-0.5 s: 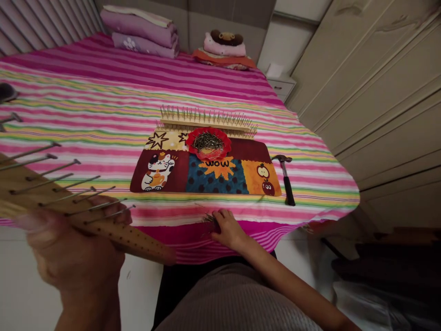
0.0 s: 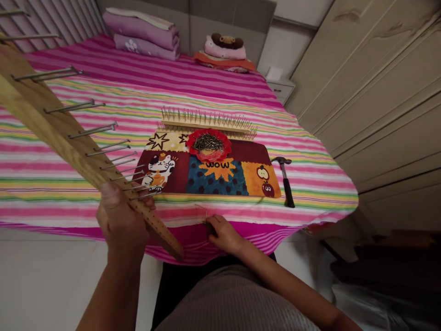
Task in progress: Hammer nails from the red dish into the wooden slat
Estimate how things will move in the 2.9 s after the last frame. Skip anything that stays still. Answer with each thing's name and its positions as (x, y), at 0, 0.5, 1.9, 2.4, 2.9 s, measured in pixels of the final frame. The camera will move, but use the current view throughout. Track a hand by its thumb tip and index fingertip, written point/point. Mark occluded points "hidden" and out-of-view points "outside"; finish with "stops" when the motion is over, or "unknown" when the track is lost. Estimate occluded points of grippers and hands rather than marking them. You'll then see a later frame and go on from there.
wooden slat studded with nails: (102, 175) (100, 178) hidden (29, 125) (110, 216)
small bunch of loose nails: (206, 221) (209, 226) (204, 148) (206, 156) (206, 156)
left hand: (105, 179)/(138, 187) (92, 179)/(135, 189) unknown
right hand: (211, 235)/(203, 223) (204, 233)/(203, 227) (199, 142)/(199, 141) (219, 167)/(214, 168) (222, 229)/(211, 212)

